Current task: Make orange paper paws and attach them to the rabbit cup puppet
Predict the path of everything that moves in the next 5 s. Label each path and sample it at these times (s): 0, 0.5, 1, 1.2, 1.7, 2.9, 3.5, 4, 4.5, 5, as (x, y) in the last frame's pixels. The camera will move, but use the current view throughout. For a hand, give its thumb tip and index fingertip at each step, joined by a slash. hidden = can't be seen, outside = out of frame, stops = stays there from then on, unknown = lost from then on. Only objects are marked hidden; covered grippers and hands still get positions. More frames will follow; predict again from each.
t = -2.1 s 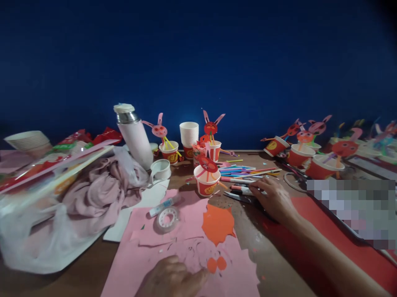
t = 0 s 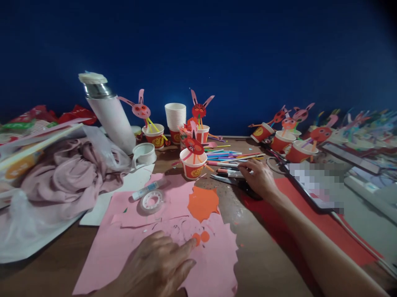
white marker pen: (236, 174) (236, 174) (232, 174) (234, 173) (235, 172) (207, 230) (211, 218) (210, 223) (247, 181) (230, 192)
black marker cap: (222, 172) (222, 172) (222, 171) hidden hidden (189, 239) (178, 227) (170, 241) (166, 251) (165, 248)
left hand: (190, 259)/(198, 240) (189, 262)/(198, 245) (189, 261)/(197, 251) (188, 260)/(196, 247) (191, 262)/(197, 247) (183, 249)/(184, 236) (175, 227)/(176, 240) (184, 242)/(185, 249) (178, 249)/(173, 263) (170, 246)/(172, 253)
right hand: (241, 166)/(238, 167) (242, 166)/(239, 168) (236, 174)/(234, 175) (236, 175)/(234, 176) (235, 174)/(234, 175) (207, 233)/(204, 229) (208, 225)/(204, 215) (198, 237)/(190, 235) (223, 190)/(220, 204) (222, 187)/(225, 194)

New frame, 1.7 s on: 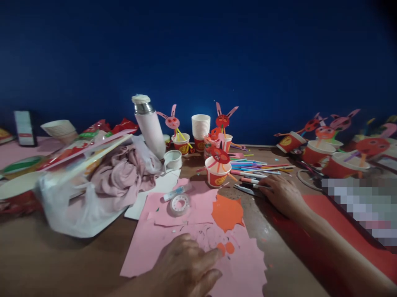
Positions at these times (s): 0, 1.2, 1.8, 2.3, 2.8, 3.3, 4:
white marker pen: (259, 183) (231, 241) (235, 229) (235, 234) (275, 194) (255, 204) (247, 205)
black marker cap: hidden (215, 246) (205, 232) (197, 245) (194, 254) (194, 250) hidden
left hand: (217, 271)/(222, 257) (209, 255)/(209, 243) (202, 232)/(202, 245) (211, 249)/(210, 256) (205, 254)/(200, 267) (198, 249)/(200, 257) (195, 252)/(208, 258)
right hand: (260, 185)/(259, 186) (233, 243)/(229, 239) (235, 235)/(229, 224) (227, 245)/(217, 243) (249, 201)/(246, 215) (249, 197)/(251, 206) (238, 206)/(235, 204)

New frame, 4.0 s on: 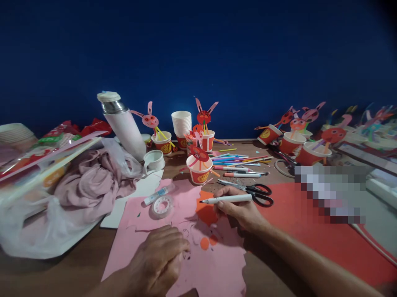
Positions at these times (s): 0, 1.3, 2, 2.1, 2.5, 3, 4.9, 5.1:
white marker pen: (228, 199) (228, 213) (226, 222) (227, 223) (228, 226) (227, 228) (232, 224) (233, 224)
left hand: (175, 253)/(188, 256) (186, 286)/(197, 276) (186, 284)/(196, 281) (185, 284)/(195, 282) (186, 284)/(196, 281) (186, 284)/(195, 281) (187, 274)/(195, 280) (186, 274)/(196, 278)
right hand: (217, 202)/(215, 200) (212, 221)/(216, 225) (211, 231)/(212, 235) (211, 232)/(212, 236) (209, 238)/(211, 242) (207, 240)/(208, 243) (212, 238)/(213, 239) (213, 239)/(214, 239)

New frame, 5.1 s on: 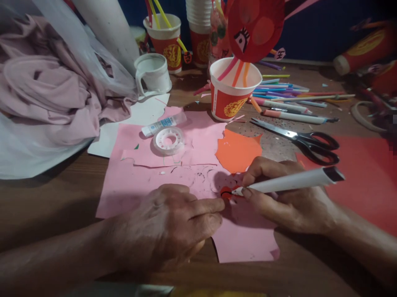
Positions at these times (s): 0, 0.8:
white marker pen: (288, 182) (299, 158)
right hand: (244, 193)/(245, 193) (268, 152)/(259, 142)

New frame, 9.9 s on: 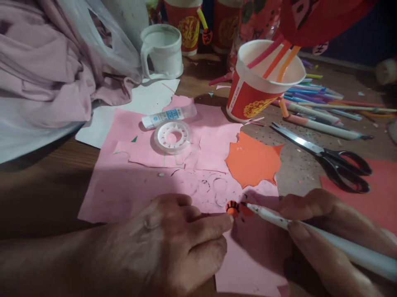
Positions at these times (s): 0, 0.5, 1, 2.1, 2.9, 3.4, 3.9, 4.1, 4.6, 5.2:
white marker pen: (326, 241) (347, 242) hidden (357, 256) (324, 254) (318, 258) (313, 254) (311, 253) (315, 256) (346, 254)
small orange paper circle: (232, 209) (232, 209) (232, 209) (232, 209) (227, 199) stops
right hand: (288, 220)/(282, 219) (279, 215)/(288, 204) unknown

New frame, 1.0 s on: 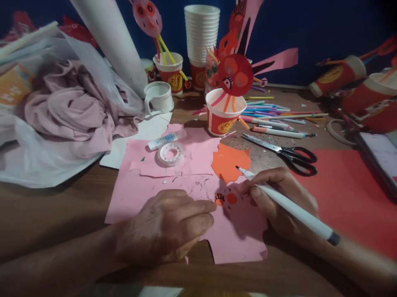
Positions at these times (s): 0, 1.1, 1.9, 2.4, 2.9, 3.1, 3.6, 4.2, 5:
white marker pen: hidden (287, 207) (275, 213) (266, 212) (265, 212) (265, 212) (266, 212) (280, 206) (279, 202)
small orange paper circle: (219, 200) (219, 200) (215, 193) stops
left hand: (195, 223)/(208, 224) (200, 226)/(211, 225) (197, 213)/(205, 217) (197, 215)/(203, 219) (195, 214)/(202, 221) (196, 215)/(203, 220) (195, 215)/(202, 219) (194, 217)/(203, 222) (186, 189)/(200, 193)

